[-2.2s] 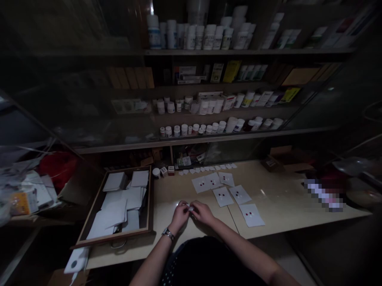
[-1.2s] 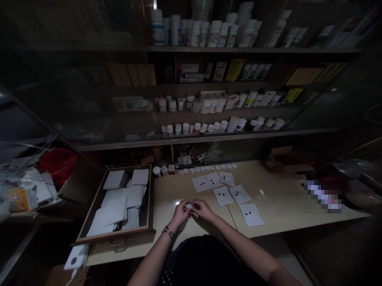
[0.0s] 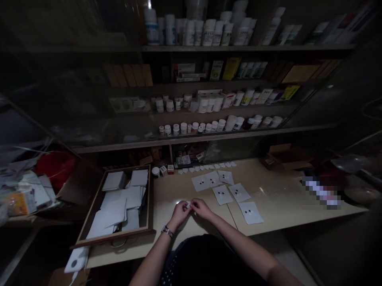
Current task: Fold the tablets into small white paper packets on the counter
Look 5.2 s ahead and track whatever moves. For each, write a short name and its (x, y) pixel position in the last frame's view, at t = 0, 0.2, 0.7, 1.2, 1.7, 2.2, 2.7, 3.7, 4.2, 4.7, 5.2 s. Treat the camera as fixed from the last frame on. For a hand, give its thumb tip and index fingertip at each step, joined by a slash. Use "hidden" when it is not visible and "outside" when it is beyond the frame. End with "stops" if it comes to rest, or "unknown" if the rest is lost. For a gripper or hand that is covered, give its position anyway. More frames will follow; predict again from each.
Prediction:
small folded white paper packet: (189, 205) (188, 204) (188, 202) (188, 201) (190, 203) (188, 204) (188, 207) (187, 202) (190, 206) (182, 176) (182, 173)
left hand: (192, 207)/(190, 209) (191, 206)/(190, 204) (189, 205)/(191, 205) (188, 204)/(189, 205) (189, 206)/(191, 207) (189, 207)/(191, 207) (190, 208)/(190, 210) (188, 203)/(185, 200) (189, 208)/(185, 204) (181, 180)/(181, 178) (189, 184)/(187, 178)
right hand: (189, 205)/(191, 208) (190, 203)/(191, 206) (189, 204)/(191, 206) (191, 205)/(188, 203) (190, 207)/(191, 208) (191, 207)/(190, 208) (191, 208)/(189, 209) (188, 202)/(190, 198) (190, 208)/(192, 202) (203, 203)/(200, 201) (208, 206)/(204, 206)

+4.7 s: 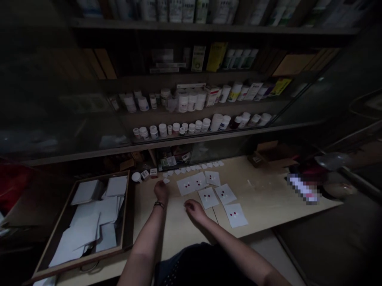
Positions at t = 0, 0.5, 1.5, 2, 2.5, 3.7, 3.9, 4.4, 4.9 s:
white paper square with tablets: (186, 186) (186, 186) (180, 194) (174, 216) (172, 218) (173, 218) (174, 216) stops
left hand: (165, 184)/(165, 182) (174, 188)/(172, 181) (154, 231)/(158, 226) (169, 237)/(173, 227) (169, 236)/(174, 226) (172, 231)/(174, 227) (172, 228)/(174, 225) (175, 234)/(172, 227) (169, 225)/(171, 224)
right hand: (188, 209)/(184, 206) (193, 211)/(188, 212) (182, 211)/(181, 202) (179, 234)/(179, 228) (178, 216)/(175, 213) (182, 223)/(178, 223) (182, 223)/(178, 222) (183, 227)/(178, 222) (181, 223)/(180, 223)

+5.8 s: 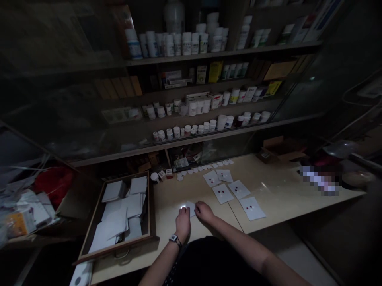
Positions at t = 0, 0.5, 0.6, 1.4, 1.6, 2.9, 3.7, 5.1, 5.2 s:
left hand: (186, 216)/(189, 210) (190, 222)/(193, 214) (191, 223)/(193, 214) (190, 221)/(193, 214) (190, 221)/(193, 214) (190, 216)/(193, 219) (188, 213)/(187, 207) (187, 204)/(187, 201) (187, 204)/(188, 202)
right hand: (197, 210)/(196, 212) (198, 218)/(192, 215) (199, 221)/(192, 214) (197, 226)/(195, 219) (198, 224)/(193, 214) (197, 216)/(195, 216) (195, 210)/(195, 211) (196, 218)/(191, 208) (196, 218)/(191, 208)

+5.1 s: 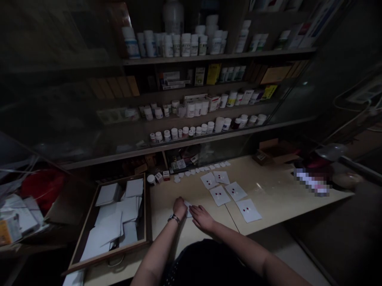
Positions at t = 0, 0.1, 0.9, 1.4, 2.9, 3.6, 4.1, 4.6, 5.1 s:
white paper square with tablets: (189, 210) (189, 210) (189, 212) (189, 212) (190, 211) (190, 212) (189, 216) stops
left hand: (184, 207)/(184, 203) (184, 207)/(185, 204) (185, 212)/(188, 214) (188, 217)/(190, 220) (192, 227)/(193, 215) (193, 230)/(193, 216) (194, 231)/(192, 216) (193, 233)/(192, 218) (192, 231)/(191, 216)
right hand: (193, 221)/(188, 210) (193, 221)/(188, 210) (193, 219)/(189, 211) (192, 219)/(190, 214) (194, 204)/(192, 206) (193, 207)/(191, 208) (191, 214)/(191, 216) (191, 218)/(191, 219) (196, 227)/(191, 222)

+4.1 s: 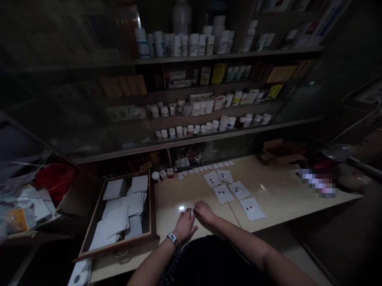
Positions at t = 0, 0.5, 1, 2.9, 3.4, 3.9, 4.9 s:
left hand: (197, 228)/(196, 214) (197, 230)/(195, 216) (196, 227)/(194, 213) (194, 223)/(194, 214) (190, 221)/(193, 215) (187, 215)/(190, 213) (187, 214)/(187, 210)
right hand: (194, 211)/(195, 213) (194, 215)/(195, 216) (199, 223)/(194, 219) (196, 217)/(194, 216) (194, 219)/(192, 220) (192, 212)/(191, 214) (193, 213)/(191, 212)

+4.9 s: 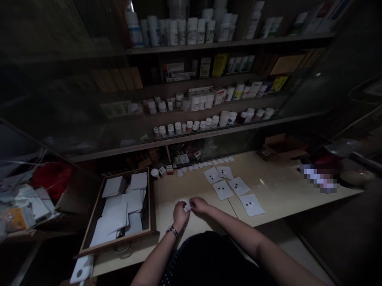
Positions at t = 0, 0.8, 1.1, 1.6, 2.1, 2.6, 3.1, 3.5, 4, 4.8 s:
right hand: (193, 209)/(191, 208) (194, 210)/(191, 209) (193, 212)/(192, 212) (193, 216)/(192, 216) (193, 212)/(191, 209) (191, 208)/(190, 210) (192, 207)/(193, 208) (193, 208)/(191, 204) (194, 211)/(193, 210) (194, 209)/(191, 209)

